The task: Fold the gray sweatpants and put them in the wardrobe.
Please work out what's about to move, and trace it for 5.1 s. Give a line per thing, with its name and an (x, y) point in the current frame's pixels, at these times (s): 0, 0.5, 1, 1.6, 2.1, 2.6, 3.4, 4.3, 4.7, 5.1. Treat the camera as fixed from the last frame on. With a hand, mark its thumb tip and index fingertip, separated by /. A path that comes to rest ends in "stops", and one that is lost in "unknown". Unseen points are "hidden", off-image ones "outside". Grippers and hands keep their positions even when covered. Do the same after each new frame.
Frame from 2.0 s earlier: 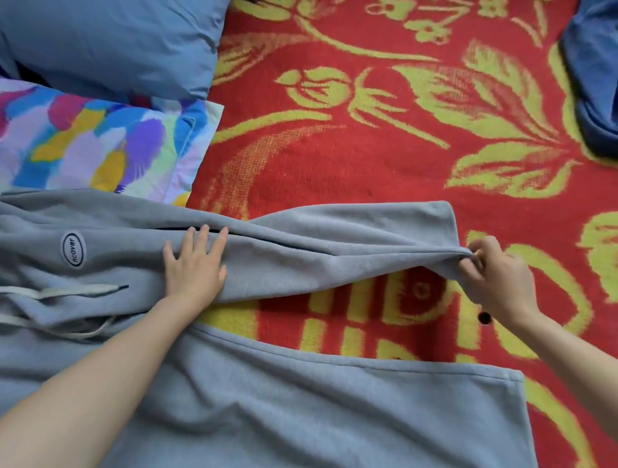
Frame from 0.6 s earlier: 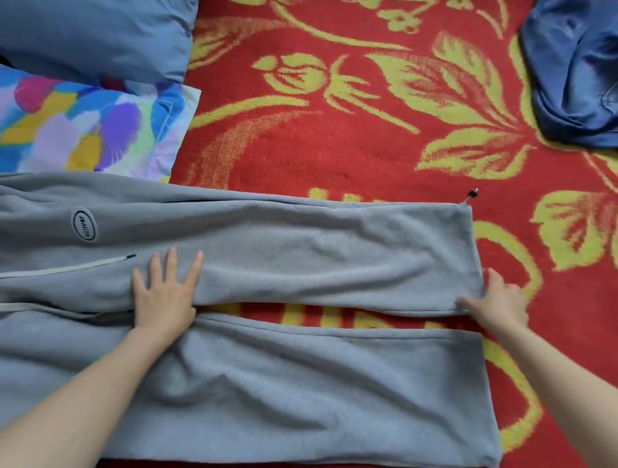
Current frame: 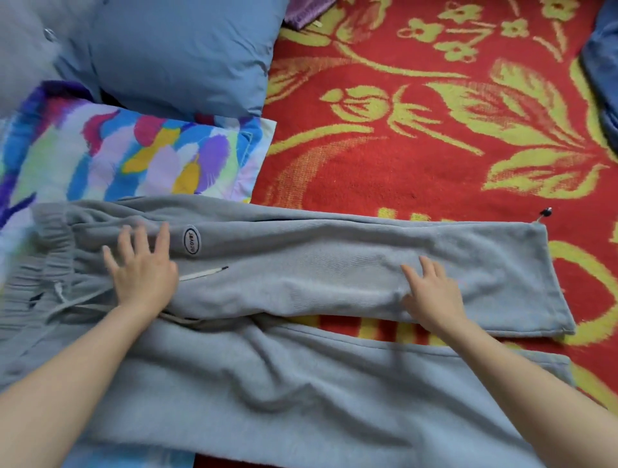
gray sweatpants: (261, 294) (249, 293) (228, 302) (201, 347) (249, 366) (252, 355) (268, 369) (282, 381) (245, 393) (236, 379)
left hand: (159, 273)/(160, 235) (92, 228)/(87, 189) outside/(20, 211) outside outside/(9, 371) (252, 455)/(280, 404) outside/(307, 436) outside/(359, 420) (324, 374)/(373, 380) (320, 389)/(317, 356)
right hand: (407, 288)/(403, 256) (292, 259)/(290, 212) (339, 266)/(344, 256) (363, 346)/(357, 342) outside/(352, 464) (459, 461)/(432, 419) outside outside (361, 466)/(368, 415) (428, 450)/(442, 406)

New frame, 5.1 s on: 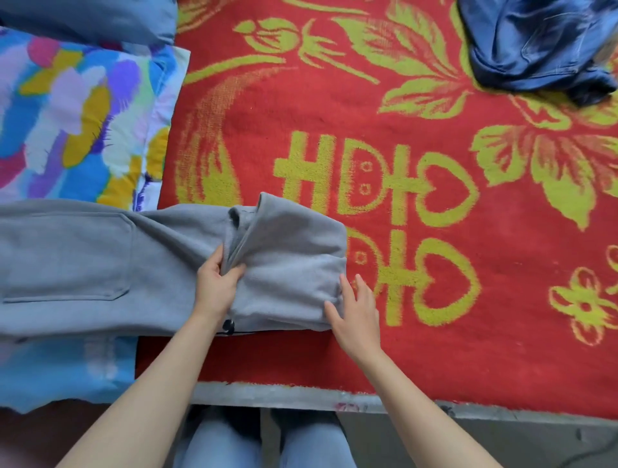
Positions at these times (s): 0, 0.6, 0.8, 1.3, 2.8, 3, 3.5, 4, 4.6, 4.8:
gray sweatpants: (169, 270) (171, 270) (176, 264) (179, 270) (184, 268) (182, 270) (209, 269) (185, 284) (185, 275) (180, 277)
left hand: (243, 268)/(239, 243) (246, 258)/(230, 242) (234, 231)/(206, 204) (255, 287)/(245, 272) (251, 360)/(254, 356) (223, 337)/(216, 304) (274, 339)/(251, 293) (166, 414)/(167, 405) (164, 338)/(180, 317) (161, 340)/(177, 322)
right hand: (328, 297)/(340, 269) (339, 318)/(337, 293) (354, 289)/(367, 279) (341, 334)/(339, 296) (236, 318)/(238, 304) (302, 296)/(318, 279) (274, 276)/(291, 282) (187, 366)/(171, 340) (239, 328)/(205, 307) (231, 312)/(206, 302)

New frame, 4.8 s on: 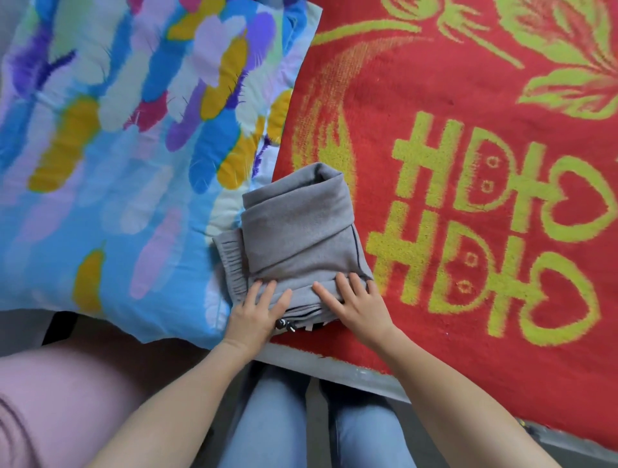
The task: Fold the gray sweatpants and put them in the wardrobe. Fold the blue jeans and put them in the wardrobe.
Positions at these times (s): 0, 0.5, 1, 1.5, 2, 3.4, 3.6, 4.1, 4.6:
gray sweatpants: (297, 246) (277, 313) outside outside outside outside outside stops
left hand: (271, 303)/(287, 289) (248, 387)/(243, 334) outside outside outside outside outside outside unknown
right hand: (342, 291)/(319, 276) (344, 320)/(299, 295) outside outside outside outside outside outside unknown

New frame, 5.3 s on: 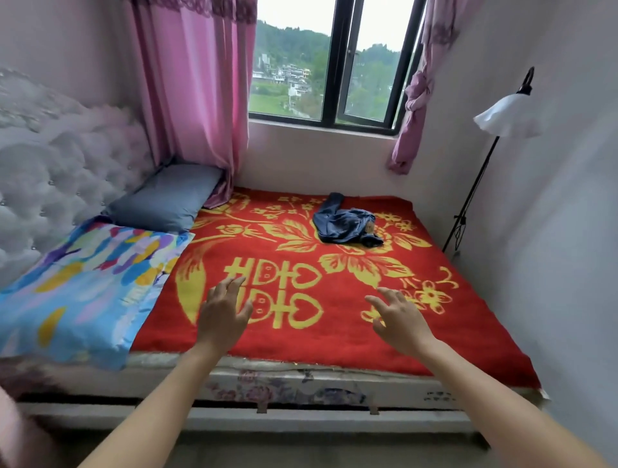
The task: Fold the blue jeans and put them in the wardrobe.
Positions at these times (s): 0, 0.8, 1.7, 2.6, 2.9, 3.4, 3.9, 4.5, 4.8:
blue jeans: (343, 224) (343, 224) (343, 224) (343, 224) (344, 225) (346, 230) (355, 232) (372, 236) (386, 243)
left hand: (247, 303)/(241, 280) (281, 275)/(277, 270) (323, 261)/(317, 258) (324, 271)/(314, 252) (321, 276)/(312, 260) (320, 271)/(312, 259) (355, 275)/(356, 258) (390, 222)/(389, 227) (402, 188)/(395, 194)
right hand: (373, 316)/(365, 290) (380, 276)/(377, 263) (388, 249)/(384, 244) (370, 249)/(369, 239) (365, 242)/(367, 235) (370, 264)/(367, 261) (366, 274)/(369, 266) (408, 250)/(418, 247) (410, 254)/(415, 241)

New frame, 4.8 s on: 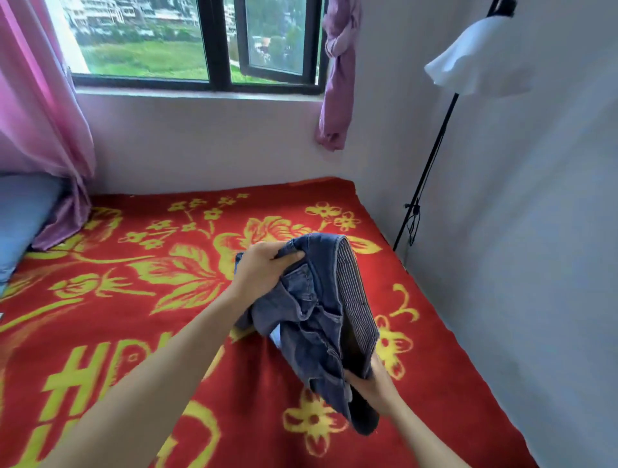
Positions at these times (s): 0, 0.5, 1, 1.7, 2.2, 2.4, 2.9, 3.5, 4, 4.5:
blue jeans: (304, 314) (294, 279) (254, 244) (251, 330) (186, 397) (84, 383) (27, 440) stops
left hand: (303, 253)/(287, 272) (286, 198)/(274, 224) (132, 145)/(137, 168) (76, 354)/(65, 345) outside outside outside outside outside outside/(54, 462)
right hand: (338, 368)/(347, 335) (339, 365)/(368, 320) (376, 206)/(378, 198) (248, 213)/(243, 206) (68, 301)/(67, 307) outside outside (131, 463)/(154, 430) (179, 454)/(174, 423) (177, 412)/(181, 411)

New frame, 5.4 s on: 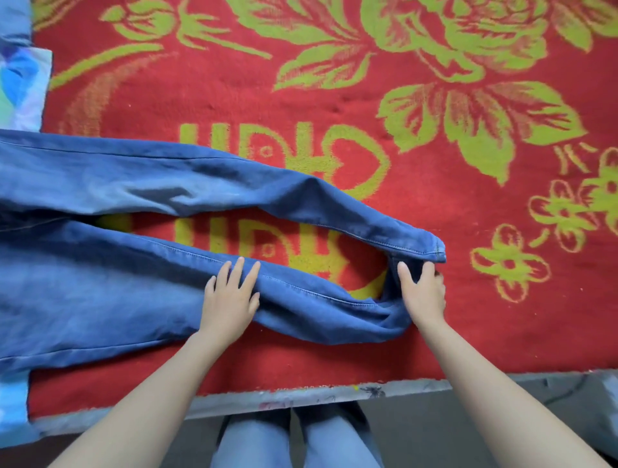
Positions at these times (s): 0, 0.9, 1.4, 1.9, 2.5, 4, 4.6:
blue jeans: (145, 265) (158, 268) (169, 250) (188, 258) (197, 249) stops
left hand: (252, 309)/(252, 277) (248, 286)/(247, 264) (235, 235)/(214, 206) (237, 350)/(245, 303) (269, 296)/(253, 291) (164, 231)/(166, 188) (41, 230)/(31, 205)
right hand: (400, 264)/(416, 271) (404, 281)/(412, 286) (469, 246)/(483, 247) (442, 268)/(448, 272) (417, 235)/(431, 219) (373, 214)/(355, 184) (231, 230)/(230, 216)

